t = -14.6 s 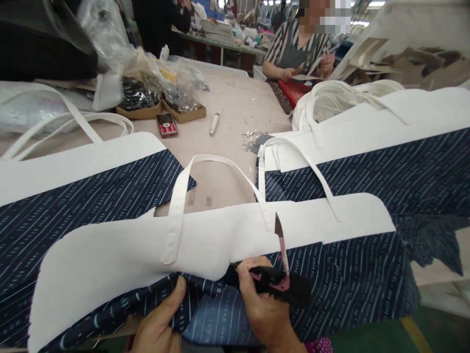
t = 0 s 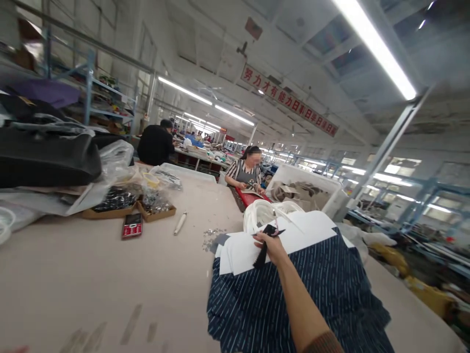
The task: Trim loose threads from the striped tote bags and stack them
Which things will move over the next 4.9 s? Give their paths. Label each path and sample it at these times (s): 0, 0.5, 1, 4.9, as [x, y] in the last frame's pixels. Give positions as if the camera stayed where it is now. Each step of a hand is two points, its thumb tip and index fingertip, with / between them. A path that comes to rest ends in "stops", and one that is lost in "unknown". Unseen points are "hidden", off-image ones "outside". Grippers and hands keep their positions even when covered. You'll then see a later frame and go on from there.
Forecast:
pink and black thread snips: [269, 233] [263, 226] [269, 249] outside
navy striped tote panel with white handle: [294, 263] [287, 261] [284, 275] outside
right hand: [258, 229]/[257, 229] [255, 225]/[255, 226] [256, 251]/[255, 251] outside

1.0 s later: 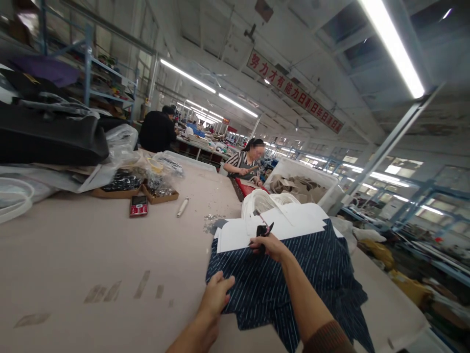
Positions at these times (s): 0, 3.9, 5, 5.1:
pink and black thread snips: [264, 232] [234, 320] [233, 326] [234, 320]
navy striped tote panel with white handle: [275, 255] outside [164, 339] [164, 338]
left hand: [227, 274]/[224, 270] outside [164, 312]/[154, 311] [162, 312]/[150, 311]
right hand: [252, 234]/[251, 235] [210, 322]/[204, 348] [205, 328]/[199, 352] [209, 321]/[206, 339]

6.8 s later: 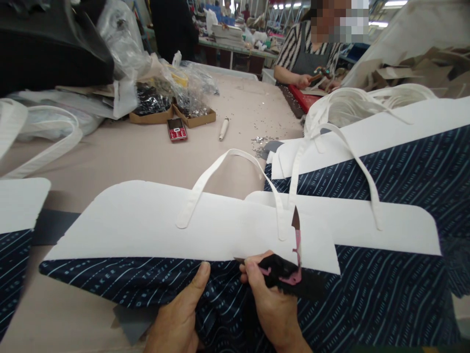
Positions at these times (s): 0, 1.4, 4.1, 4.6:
pink and black thread snips: [286, 273] [289, 286] [337, 194] [371, 184]
navy striped tote panel with white handle: [209, 265] [198, 263] [52, 210] [52, 210]
navy striped tote panel with white handle: [375, 260] [375, 260] [315, 246] [302, 260]
left hand: [209, 265]/[205, 252] [211, 255]/[204, 242] [83, 237]/[107, 224] [216, 300]/[198, 247]
right hand: [248, 259]/[243, 270] [248, 263]/[243, 276] [305, 189]/[305, 189] [325, 187]/[325, 189]

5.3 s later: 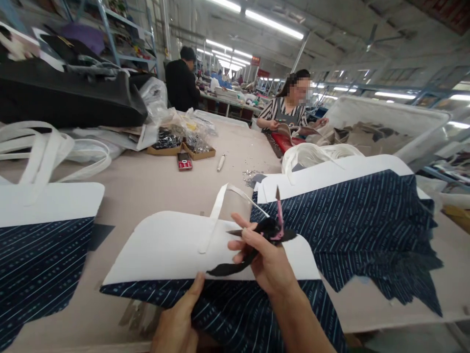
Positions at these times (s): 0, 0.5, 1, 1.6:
pink and black thread snips: [270, 230] [286, 284] [290, 287] [285, 293]
left hand: [206, 270]/[199, 255] [213, 270]/[207, 257] [226, 262]/[224, 257] [226, 266]/[218, 257]
right hand: [243, 230]/[244, 235] [255, 272]/[254, 285] [260, 272]/[257, 283] [254, 276]/[251, 290]

